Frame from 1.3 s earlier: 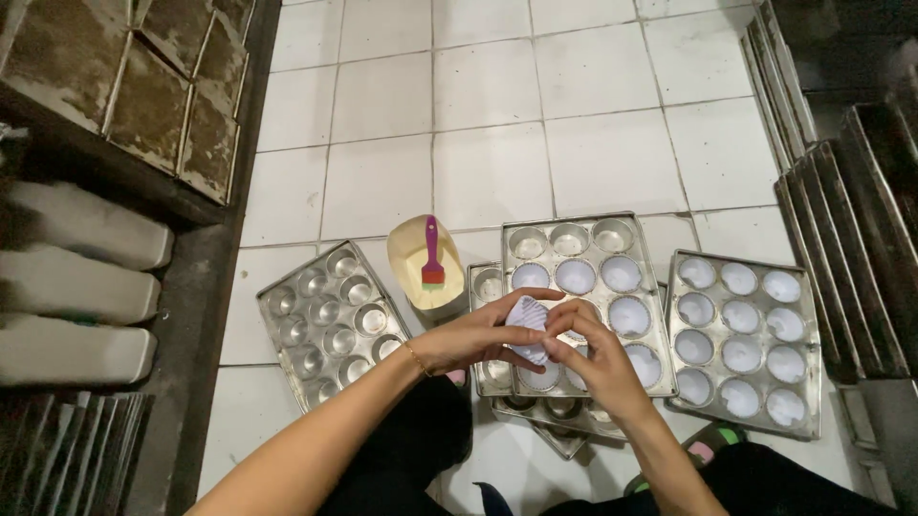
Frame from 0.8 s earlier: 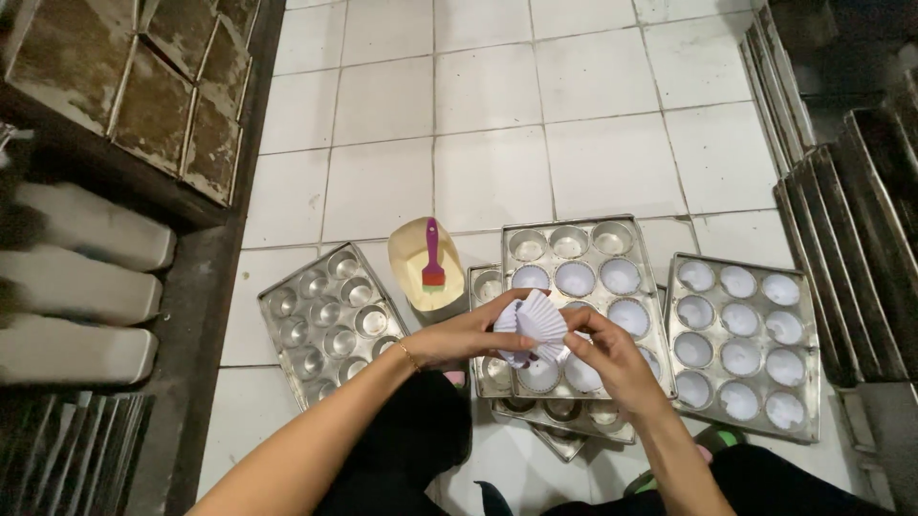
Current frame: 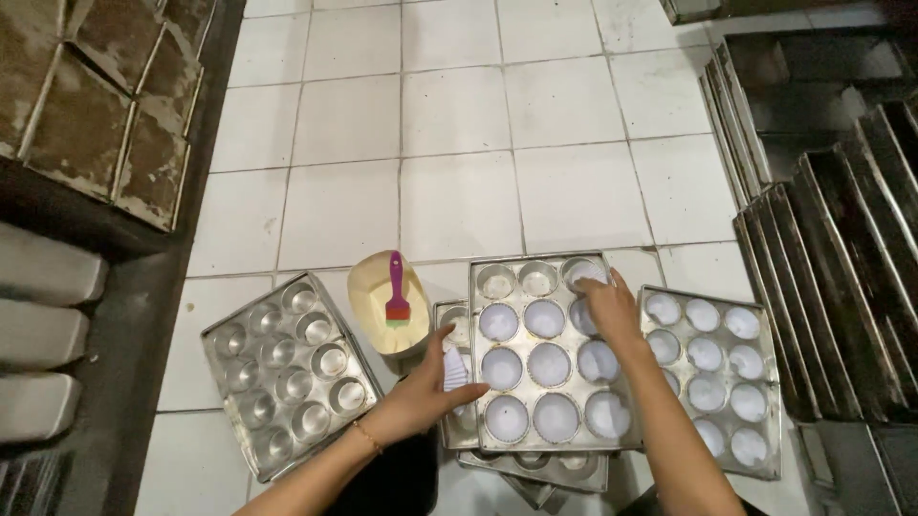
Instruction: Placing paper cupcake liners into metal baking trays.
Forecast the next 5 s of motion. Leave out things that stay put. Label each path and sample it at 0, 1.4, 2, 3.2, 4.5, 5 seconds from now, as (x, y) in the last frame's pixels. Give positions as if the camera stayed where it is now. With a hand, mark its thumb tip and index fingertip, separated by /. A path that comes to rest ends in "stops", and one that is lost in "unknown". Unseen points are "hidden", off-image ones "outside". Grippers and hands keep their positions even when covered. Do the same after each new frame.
stack of white paper cupcake liners: (453, 367) (485, 382) (477, 359) (431, 360) (473, 371) (460, 357)
white paper cupcake liner: (585, 274) (542, 282) stops
white paper cupcake liner: hidden hidden hidden (539, 285) (506, 277) (506, 277)
left hand: (482, 388)/(449, 327) (489, 358)/(511, 377) (492, 377)/(498, 330) (457, 378)/(429, 332) (472, 363)/(497, 370) (469, 355)/(484, 323)
right hand: (593, 292)/(578, 283) (476, 404)/(471, 368) (495, 381)/(497, 370) (553, 303)/(538, 290) (462, 396)/(470, 375) (477, 370)/(477, 359)

